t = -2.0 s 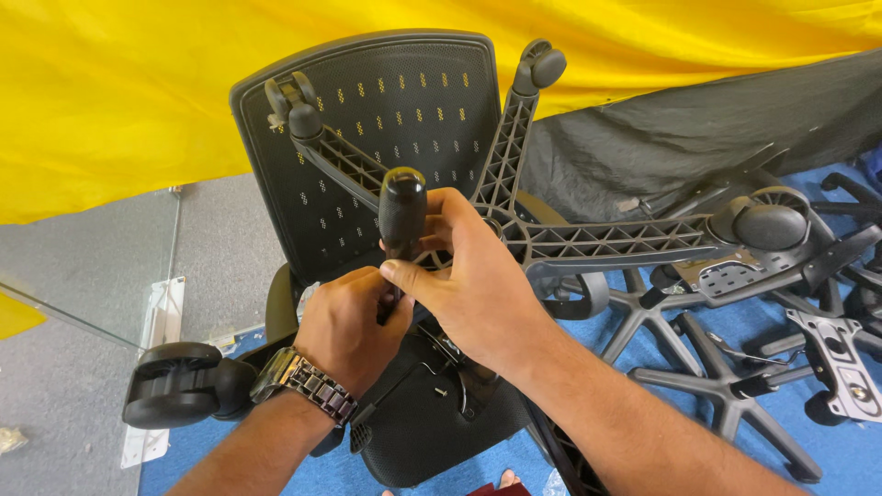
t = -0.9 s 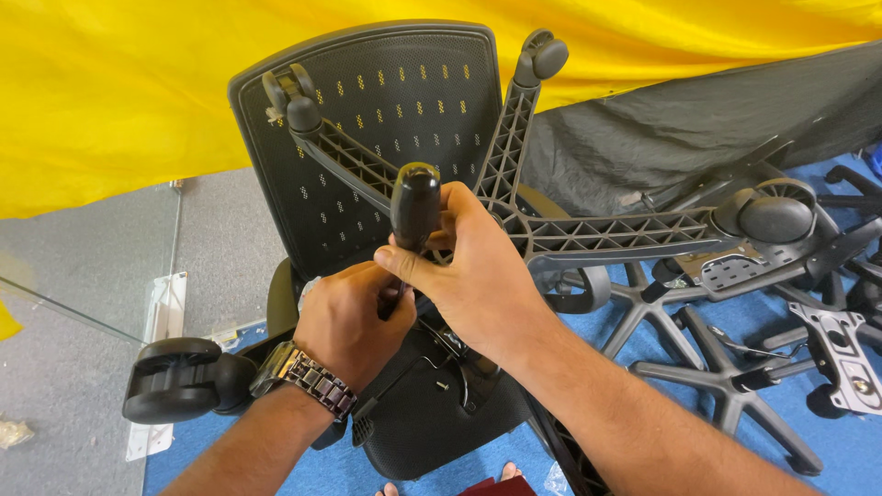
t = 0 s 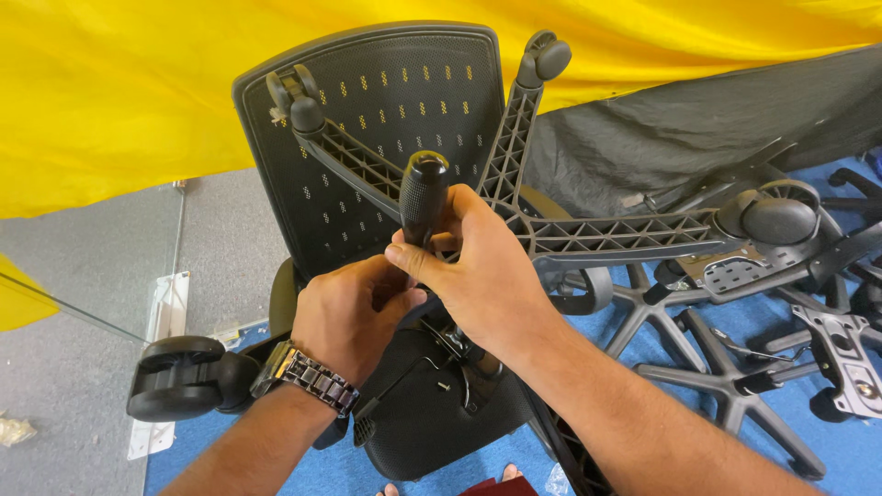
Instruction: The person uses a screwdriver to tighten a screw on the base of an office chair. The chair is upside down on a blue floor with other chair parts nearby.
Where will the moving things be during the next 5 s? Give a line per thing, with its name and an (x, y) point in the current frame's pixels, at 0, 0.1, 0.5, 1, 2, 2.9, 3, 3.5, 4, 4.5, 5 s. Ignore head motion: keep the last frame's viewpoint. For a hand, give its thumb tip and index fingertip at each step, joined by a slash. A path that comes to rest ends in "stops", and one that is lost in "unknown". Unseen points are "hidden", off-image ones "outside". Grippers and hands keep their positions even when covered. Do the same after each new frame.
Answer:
black-handled screwdriver: (419, 220) (419, 221) (418, 236) (394, 235) (410, 228) (405, 243) (414, 241) (416, 241) (402, 239) (415, 238) (410, 239)
left hand: (418, 296)/(405, 279) (416, 297)/(403, 280) (415, 306)/(398, 294) (414, 300)/(398, 292) (415, 303)/(394, 298) (418, 310)/(402, 299) (416, 310)/(404, 300) (414, 307)/(406, 291) stops
right hand: (396, 254)/(417, 224) (390, 255)/(408, 218) (390, 272)/(415, 238) (394, 276)/(401, 241) (389, 269)/(405, 241) (384, 284)/(402, 256) (386, 281)/(408, 248) (392, 283)/(411, 240) (386, 274)/(405, 248) (387, 270)/(415, 246) (385, 276)/(409, 249)

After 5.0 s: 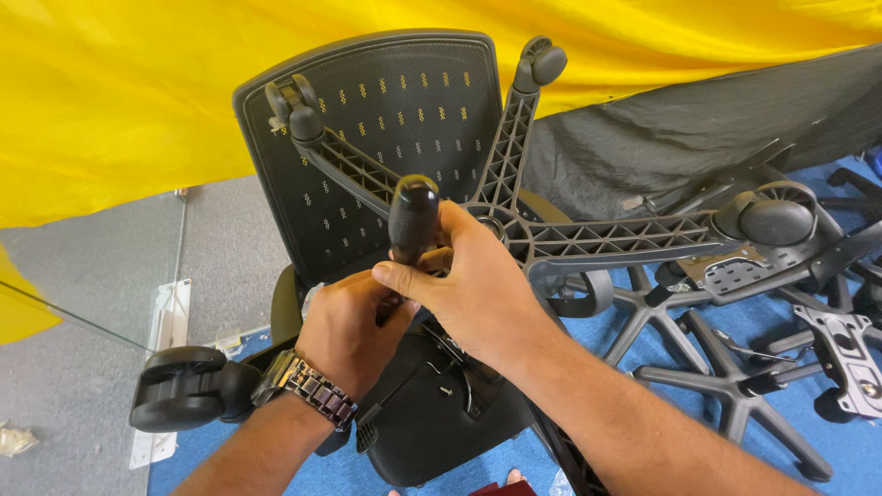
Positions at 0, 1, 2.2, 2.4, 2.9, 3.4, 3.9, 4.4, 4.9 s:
black-handled screwdriver: (409, 240) (412, 237) (416, 235) (415, 238) (432, 241) (440, 239) (430, 244) (419, 235) (417, 237)
right hand: (385, 276)/(408, 250) (402, 274)/(391, 240) (390, 270)/(391, 238) (394, 273)/(393, 252) (415, 278)/(399, 248) (413, 275)/(409, 245) (399, 281)/(416, 261) (411, 271)/(406, 249) (410, 276)/(396, 249)

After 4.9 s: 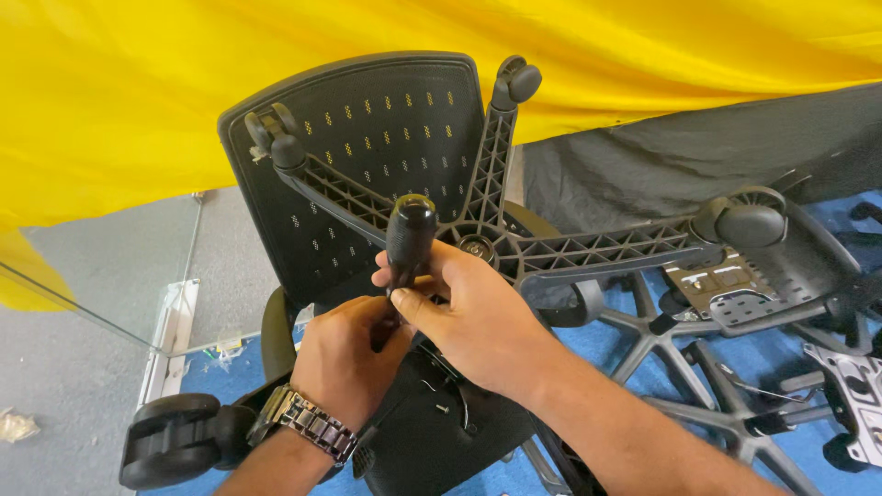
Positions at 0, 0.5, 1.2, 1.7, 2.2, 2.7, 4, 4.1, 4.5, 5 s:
black-handled screwdriver: (405, 259) (400, 266) (412, 258) (392, 269) (400, 264) (424, 261) (404, 273) (399, 270) (396, 274) (390, 272)

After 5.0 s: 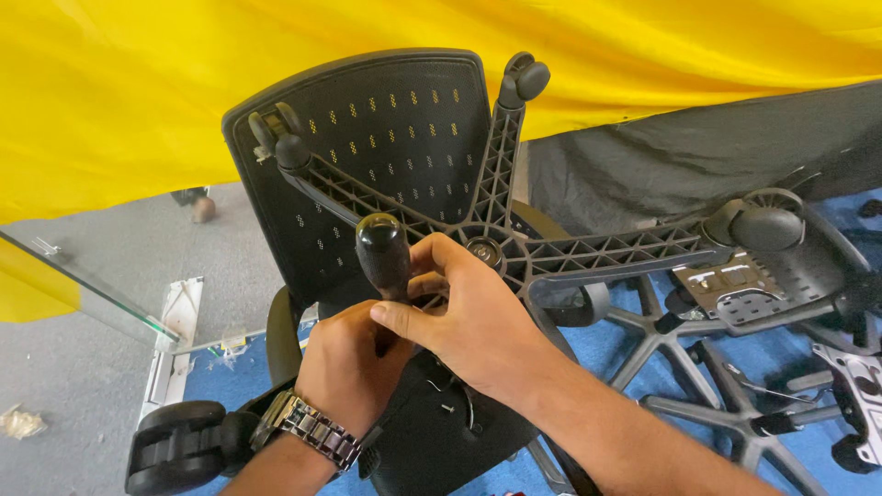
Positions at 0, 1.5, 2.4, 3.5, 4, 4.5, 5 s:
black-handled screwdriver: (389, 276) (402, 276) (409, 256) (446, 235) (460, 245) (514, 203) (463, 231)
left hand: (406, 333)/(397, 328) (407, 330)/(397, 321) (413, 330)/(404, 314) (431, 310)/(428, 289) (431, 312)/(426, 290) (429, 300)/(434, 284) (460, 296)/(451, 286)
right hand: (380, 312)/(394, 277) (382, 310)/(387, 278) (399, 303)/(399, 271) (425, 271)/(432, 246) (432, 279)/(437, 253) (490, 231)/(496, 190) (447, 264)/(440, 228)

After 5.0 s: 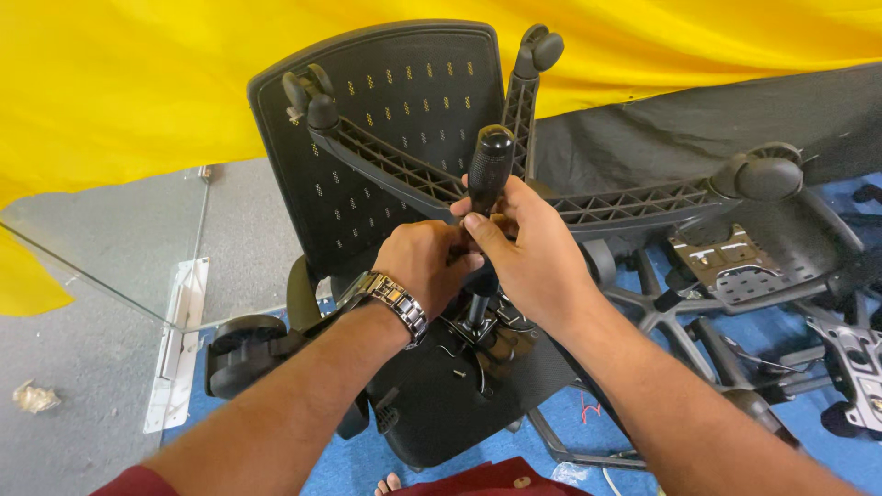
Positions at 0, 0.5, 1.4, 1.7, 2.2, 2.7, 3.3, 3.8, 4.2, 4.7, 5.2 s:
right hand: (470, 220)/(464, 187) (466, 221)/(474, 204) (461, 229)/(470, 211) (461, 233)/(452, 208) (463, 232)/(453, 208) (461, 226)/(460, 208) (462, 230)/(462, 209) (468, 228)/(463, 199) (469, 227)/(471, 213) (467, 226)/(479, 217) (460, 234)/(471, 223)

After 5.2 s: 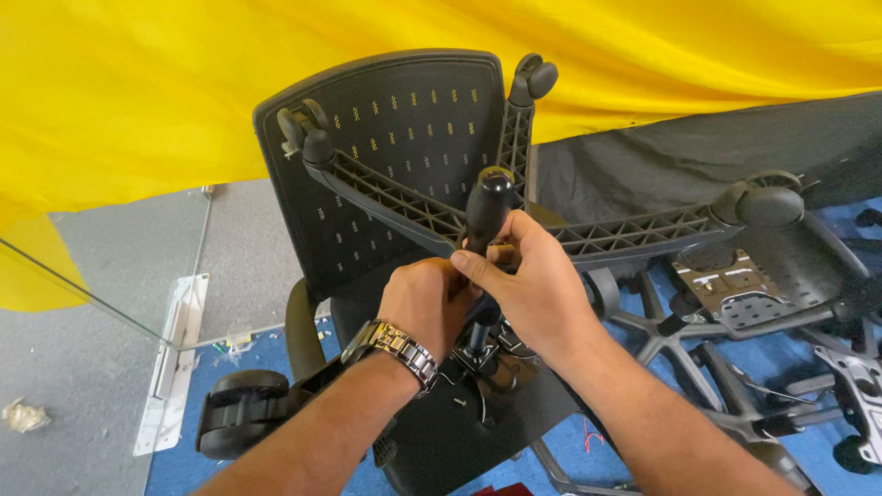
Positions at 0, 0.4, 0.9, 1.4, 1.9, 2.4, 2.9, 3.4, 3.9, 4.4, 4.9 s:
black-handled screwdriver: (481, 229) (479, 228) (481, 218) (483, 216) (481, 221) (494, 212) (499, 213) (499, 217) (495, 216) stops
left hand: (474, 284)/(465, 288) (472, 285)/(466, 282) (471, 284)/(473, 279) (474, 278)/(474, 277) (475, 282)/(471, 281) (473, 284)/(475, 272) (469, 287)/(474, 272) (472, 290)/(472, 274) (476, 287)/(476, 275) (473, 289)/(472, 279) (480, 289)/(474, 282)
right hand: (459, 260)/(471, 248) (460, 257)/(456, 243) (466, 253)/(458, 232) (465, 257)/(454, 230) (471, 251)/(461, 228) (487, 242)/(480, 216) (491, 237)/(485, 218) (479, 240)/(480, 218) (472, 244)/(474, 223) (477, 246)/(485, 225) (475, 248)/(473, 226)

